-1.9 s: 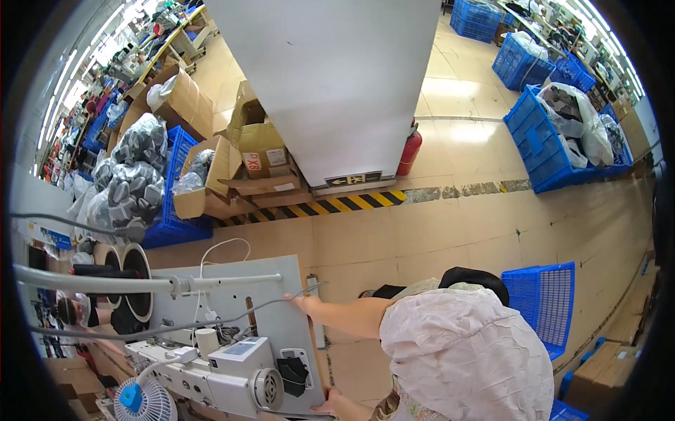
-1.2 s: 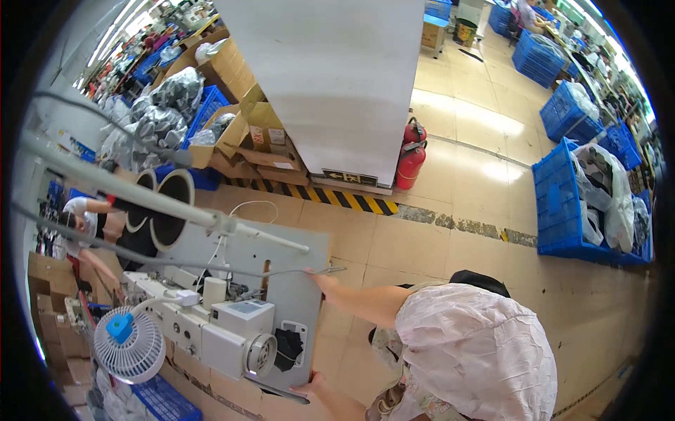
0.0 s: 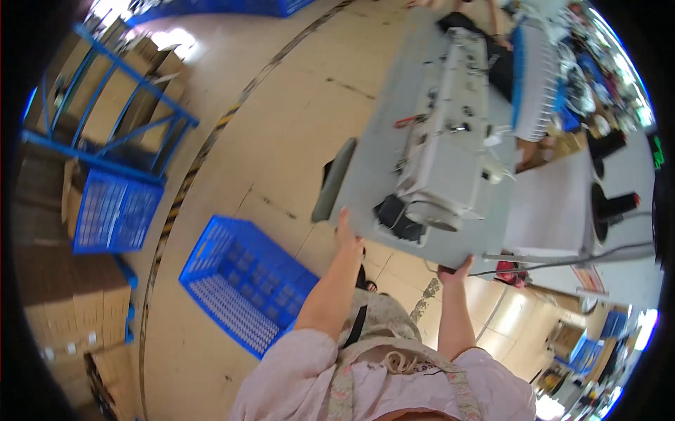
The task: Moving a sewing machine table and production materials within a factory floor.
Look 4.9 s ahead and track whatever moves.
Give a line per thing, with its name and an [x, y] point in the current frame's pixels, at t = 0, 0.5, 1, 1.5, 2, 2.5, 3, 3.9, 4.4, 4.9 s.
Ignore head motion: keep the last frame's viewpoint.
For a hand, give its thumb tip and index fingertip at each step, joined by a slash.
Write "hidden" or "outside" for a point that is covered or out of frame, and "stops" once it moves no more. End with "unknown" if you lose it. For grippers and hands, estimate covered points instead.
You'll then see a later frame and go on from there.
grey table with white sewing machine: [443, 142] [450, 132] [444, 135] [444, 155] [424, 167] [425, 170] [415, 184] [395, 177] [395, 202] [393, 232]
white and blue clip-on fan: [534, 80] [517, 96] [582, 138] [612, 197] [596, 176] [418, 54] [384, 79] [373, 74] [387, 148] [405, 196]
left hand: [345, 207]/[355, 208] [345, 214]/[354, 215] [355, 230]/[360, 229] [355, 264]/[361, 263] [340, 268]/[349, 264] [318, 242]/[333, 242] [300, 247]/[315, 247] [272, 216]/[287, 218] [263, 213]/[274, 216] [261, 202]/[270, 205]
right hand: [474, 255]/[461, 248] [476, 259]/[462, 253] [479, 264]/[467, 260] [479, 283]/[472, 279] [469, 282]/[461, 275] [457, 269]/[445, 262] [429, 288]/[420, 275] [383, 287]/[378, 273] [345, 309]/[344, 294] [315, 313]/[318, 296]

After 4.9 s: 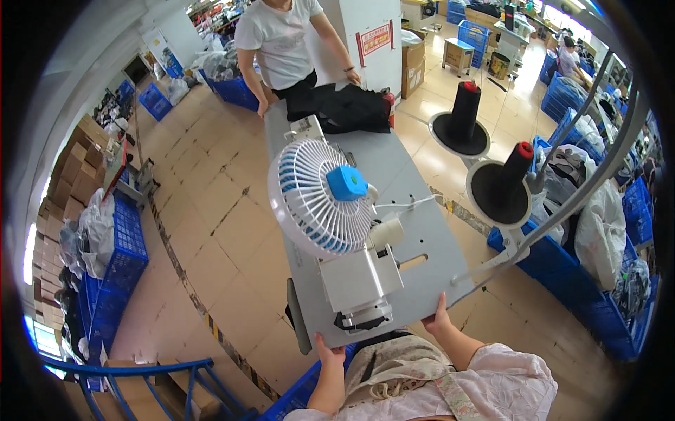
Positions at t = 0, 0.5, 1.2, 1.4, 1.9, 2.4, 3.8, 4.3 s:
grey table with white sewing machine: [353, 210] [373, 212] [385, 216] [392, 214] [405, 203] [413, 168] [467, 96] [473, 84]
white and blue clip-on fan: [322, 197] [352, 214] [396, 215] [410, 222] [444, 211] [443, 190] [502, 82] [490, 110]
left hand: [315, 335]/[324, 333] [309, 338]/[318, 336] [306, 331]/[317, 332] [304, 326]/[312, 327] [303, 294]/[314, 298] [300, 248]/[309, 252] [392, 122]/[397, 130] [406, 102]/[410, 110]
right hand: [444, 293]/[429, 294] [442, 327]/[426, 325] [438, 341]/[424, 335] [433, 349]/[418, 343] [427, 342]/[414, 334] [411, 310]/[396, 300] [477, 170]/[464, 172] [482, 146]/[471, 150]

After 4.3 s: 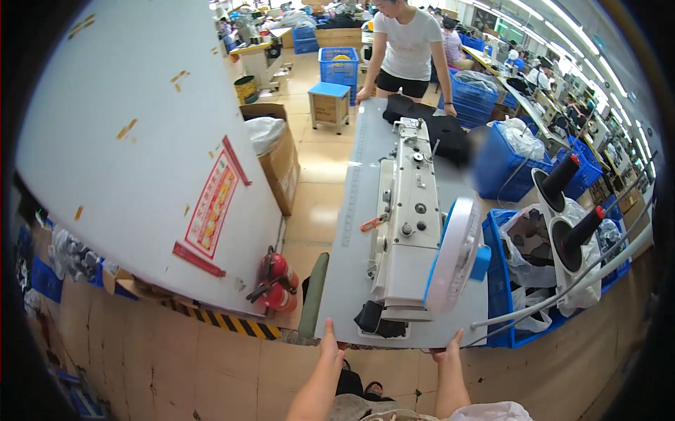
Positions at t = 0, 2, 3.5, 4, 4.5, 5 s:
grey table with white sewing machine: [409, 210] [409, 116] [401, 74] [401, 72] stops
white and blue clip-on fan: [456, 256] [444, 163] [416, 73] [417, 78] [414, 80] [414, 72]
left hand: [326, 319]/[335, 320] [367, 183]/[381, 189] [372, 112]/[380, 119] [371, 112]/[381, 118] [370, 110]/[379, 116] [370, 107]/[379, 113]

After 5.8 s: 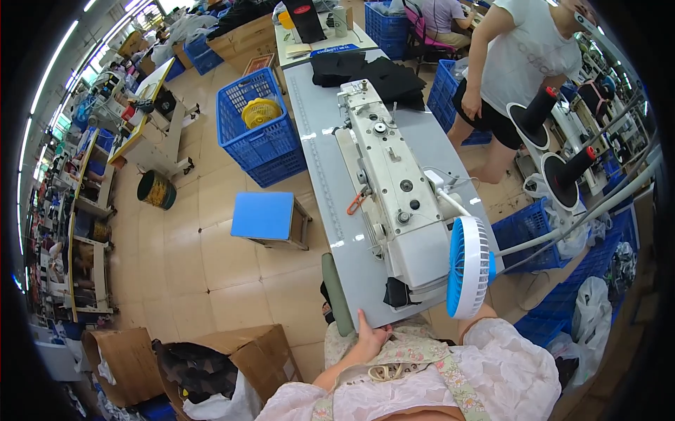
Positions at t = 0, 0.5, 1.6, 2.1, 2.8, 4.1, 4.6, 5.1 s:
grey table with white sewing machine: [380, 168] [396, 164] stops
white and blue clip-on fan: [469, 267] [469, 273] [469, 273] [469, 273] [469, 273] [461, 269] [481, 134] [441, 129]
left hand: [357, 309]/[373, 308] [389, 196]/[406, 199] [353, 231]/[371, 231] [361, 326]/[376, 332] [328, 240]/[321, 242] [447, 214]/[449, 208] [465, 148]/[464, 154] [450, 160]/[443, 166]
right hand: [468, 255]/[451, 256] [531, 184]/[512, 179] [479, 241]/[461, 252] [475, 267]/[460, 266] [475, 268]/[458, 264] [477, 269]/[463, 277] stops

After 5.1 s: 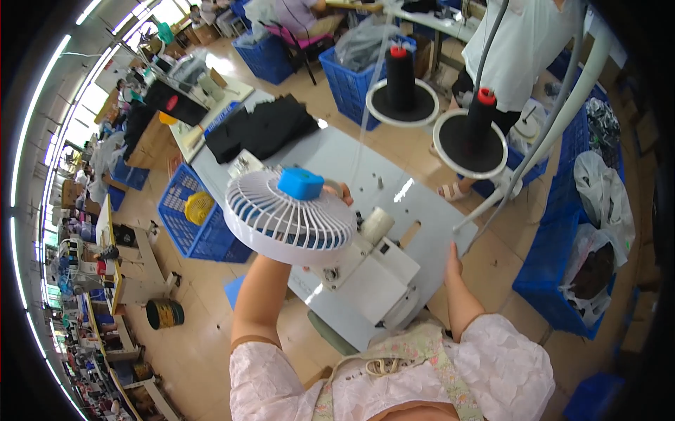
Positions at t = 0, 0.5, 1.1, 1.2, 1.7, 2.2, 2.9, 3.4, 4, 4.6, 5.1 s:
grey table with white sewing machine: [322, 205] [322, 205] [322, 205] [322, 205] [322, 205] [322, 205] [312, 196] [330, 202] [330, 192] [328, 200] [335, 198]
white and blue clip-on fan: [290, 214] [290, 216] [290, 214] [293, 208] [293, 216] [293, 216] [318, 153] [388, 148] [391, 139] [394, 152] [437, 170]
left hand: [342, 199]/[341, 207] [344, 200]/[344, 205] [321, 214]/[324, 204] [302, 224]/[302, 212] [274, 321]/[276, 319] [273, 260]/[269, 264] [318, 303]/[307, 304] [300, 271]/[310, 276] [297, 271]/[311, 273] [293, 276]/[309, 277] [304, 285]/[313, 292]

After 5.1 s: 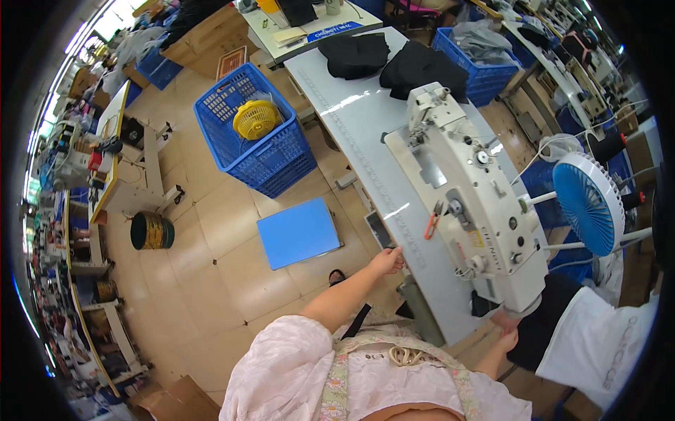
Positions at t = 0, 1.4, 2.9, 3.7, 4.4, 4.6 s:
grey table with white sewing machine: [448, 168] [437, 160] [421, 142] [420, 135] [417, 126] [417, 126]
white and blue clip-on fan: [589, 202] [611, 224] [598, 222] [596, 246] [600, 219] [600, 219]
blue-topped wooden stool: [298, 233] [311, 257] [314, 271] stops
left hand: [400, 247]/[401, 256] [296, 233]/[298, 231] [300, 65]/[303, 72] [293, 65]/[301, 72] [289, 73]/[291, 81] [261, 93]/[265, 99]
right hand: [510, 332]/[508, 332] [323, 300]/[344, 307] [377, 177]/[379, 182] [373, 175]/[375, 184] [339, 189]/[339, 193] [291, 248]/[297, 254]

